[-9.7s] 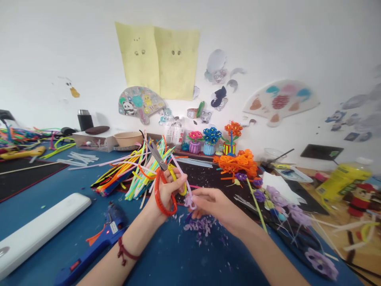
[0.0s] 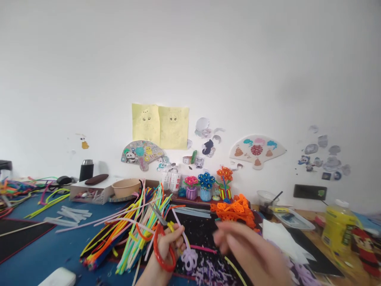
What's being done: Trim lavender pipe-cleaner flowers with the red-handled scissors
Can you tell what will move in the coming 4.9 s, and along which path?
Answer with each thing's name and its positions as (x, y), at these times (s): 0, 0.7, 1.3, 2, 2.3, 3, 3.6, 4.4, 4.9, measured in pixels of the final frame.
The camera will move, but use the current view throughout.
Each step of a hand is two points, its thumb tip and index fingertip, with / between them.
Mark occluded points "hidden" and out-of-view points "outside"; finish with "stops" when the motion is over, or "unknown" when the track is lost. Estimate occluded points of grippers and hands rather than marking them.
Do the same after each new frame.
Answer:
red-handled scissors: (164, 235) (169, 229) (170, 229) (170, 229) (170, 229) (188, 236) (195, 244) stops
lavender pipe-cleaner flower: (189, 257) (189, 260) (194, 258) (184, 266) (190, 267) (213, 228) stops
left hand: (186, 228)/(178, 232) (192, 226)/(186, 230) (191, 226)/(188, 231) (189, 228)/(186, 234) (191, 227)/(188, 232) (200, 244)/(192, 238) (201, 247)/(193, 248) (201, 247)/(192, 249) (202, 247)/(192, 252)

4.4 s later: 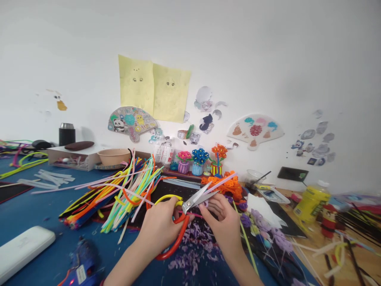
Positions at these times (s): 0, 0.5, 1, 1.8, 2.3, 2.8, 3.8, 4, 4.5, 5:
red-handled scissors: (182, 211) (182, 212) (184, 215) (189, 220) stops
lavender pipe-cleaner flower: (203, 198) (203, 197) (205, 206) (207, 210) (207, 210) (205, 211) (206, 211) (205, 210) (203, 213) (203, 212)
left hand: (188, 213)/(179, 215) (189, 214)/(179, 217) (192, 219)/(178, 225) (198, 235)/(185, 230) (197, 230)/(188, 232) (198, 229)/(186, 234) (197, 229)/(183, 238) (195, 230)/(183, 234) (196, 230)/(186, 228) (195, 225)/(187, 230)
right hand: (201, 206)/(203, 200) (202, 206)/(205, 199) (210, 200)/(207, 199) (210, 202)/(210, 207) (209, 203)/(209, 205) (210, 203)/(208, 205) (211, 205)/(209, 206) (211, 204)/(209, 205) (206, 206)/(204, 208) (207, 206)/(206, 211)

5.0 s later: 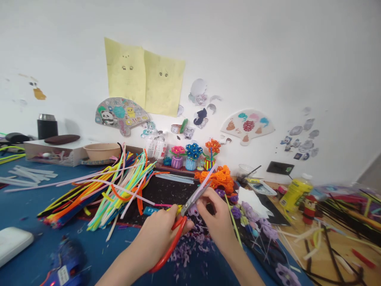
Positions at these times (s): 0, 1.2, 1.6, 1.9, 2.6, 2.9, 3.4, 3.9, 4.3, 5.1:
left hand: (187, 220)/(178, 225) (187, 224)/(180, 227) (191, 225)/(180, 229) (191, 225)/(179, 231) (190, 226)/(181, 231) (190, 225)/(181, 230) (191, 223)/(180, 233) (184, 224)/(178, 227) (189, 225)/(175, 231) (190, 221)/(169, 231)

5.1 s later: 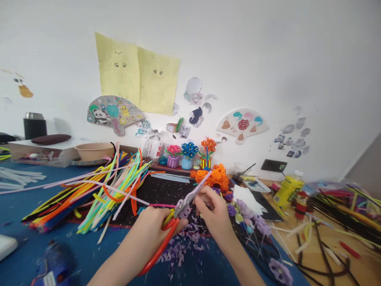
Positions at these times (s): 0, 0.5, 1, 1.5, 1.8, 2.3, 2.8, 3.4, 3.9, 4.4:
left hand: (184, 220)/(163, 231) (186, 224)/(164, 234) (182, 225)/(169, 230) (185, 224)/(166, 232) (185, 225)/(169, 238) (180, 228)/(173, 232) (183, 226)/(170, 236) (185, 229)/(167, 235) (182, 228)/(171, 234) (183, 226)/(170, 234)
right hand: (196, 195)/(194, 201) (203, 192)/(202, 200) (199, 195)/(199, 203) (199, 195)/(198, 202) (200, 195)/(199, 204) (200, 197)/(198, 203) (199, 200)/(197, 205) (200, 199)/(196, 203) (199, 198)/(197, 203) (197, 200)/(195, 207)

